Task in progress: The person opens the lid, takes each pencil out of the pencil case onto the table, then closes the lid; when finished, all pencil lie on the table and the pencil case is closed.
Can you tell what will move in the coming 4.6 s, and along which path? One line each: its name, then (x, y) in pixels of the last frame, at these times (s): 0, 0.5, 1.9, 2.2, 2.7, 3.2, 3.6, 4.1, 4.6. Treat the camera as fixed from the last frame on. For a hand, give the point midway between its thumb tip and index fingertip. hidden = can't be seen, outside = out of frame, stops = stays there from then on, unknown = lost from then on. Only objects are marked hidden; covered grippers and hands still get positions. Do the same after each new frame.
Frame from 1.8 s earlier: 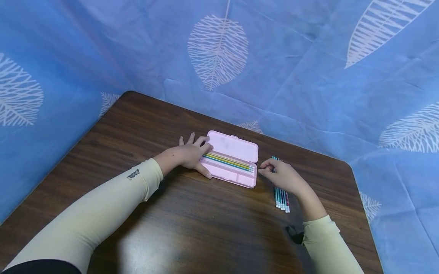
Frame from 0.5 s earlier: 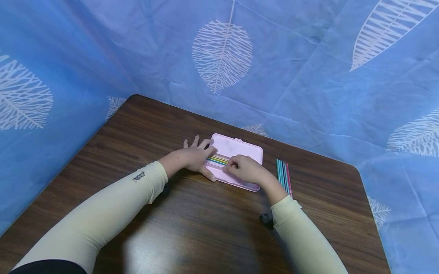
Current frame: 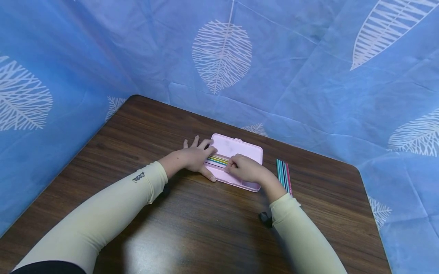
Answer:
dark blue pencil: (230, 166) (231, 166) (231, 166) (233, 167) (249, 174) (259, 176) (267, 178) (280, 181) (293, 189)
right hand: (233, 170) (233, 170) (233, 169) (238, 169) (249, 171) (259, 171) (268, 171) (281, 175) (296, 183)

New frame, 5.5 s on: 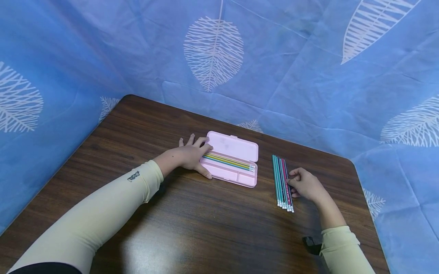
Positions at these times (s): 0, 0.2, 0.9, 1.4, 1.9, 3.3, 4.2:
right hand: (294, 178) (293, 178) (275, 169) (253, 168) (240, 168) (235, 169) (234, 168)

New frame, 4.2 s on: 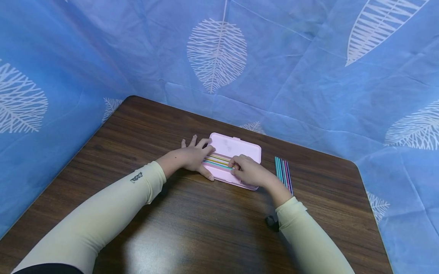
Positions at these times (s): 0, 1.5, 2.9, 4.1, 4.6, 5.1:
teal pencil: (230, 168) (241, 170) (288, 180) (293, 187) stops
right hand: (236, 170) (247, 170) (292, 178) (299, 186) (299, 185) (295, 176)

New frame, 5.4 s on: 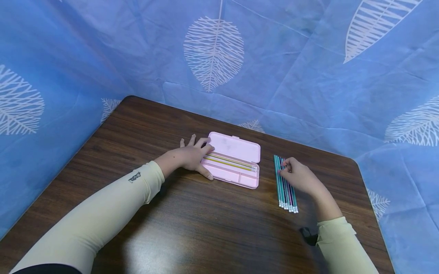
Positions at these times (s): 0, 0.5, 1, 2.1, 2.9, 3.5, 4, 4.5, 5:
yellow pencil: (229, 164) (229, 164) (229, 164) (229, 168) (229, 167) (234, 165) (239, 168) (245, 172) (256, 172)
right hand: (285, 169) (261, 165) (245, 165) (237, 170) (235, 169) (241, 167) (246, 169) (251, 170) (261, 172)

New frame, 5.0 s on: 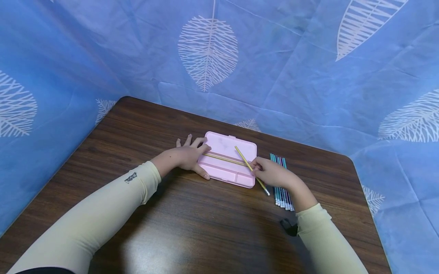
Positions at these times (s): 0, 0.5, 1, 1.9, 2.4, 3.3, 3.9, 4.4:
yellow pencil: (252, 170) (270, 172) (285, 179) (293, 185) stops
right hand: (257, 170) (273, 173) (288, 178) (297, 184) (297, 184) (281, 174) (260, 167) (245, 163)

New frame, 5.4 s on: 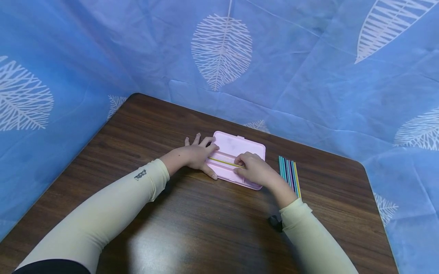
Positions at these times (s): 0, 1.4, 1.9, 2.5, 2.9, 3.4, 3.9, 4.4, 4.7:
yellow striped pencil: (234, 164) (233, 168) (233, 167) (233, 167) (234, 167) (241, 170) (247, 163) (253, 164) (261, 166)
right hand: (240, 167) (238, 170) (238, 170) (240, 169) (241, 169) (248, 170) (253, 163) (257, 163) (265, 165)

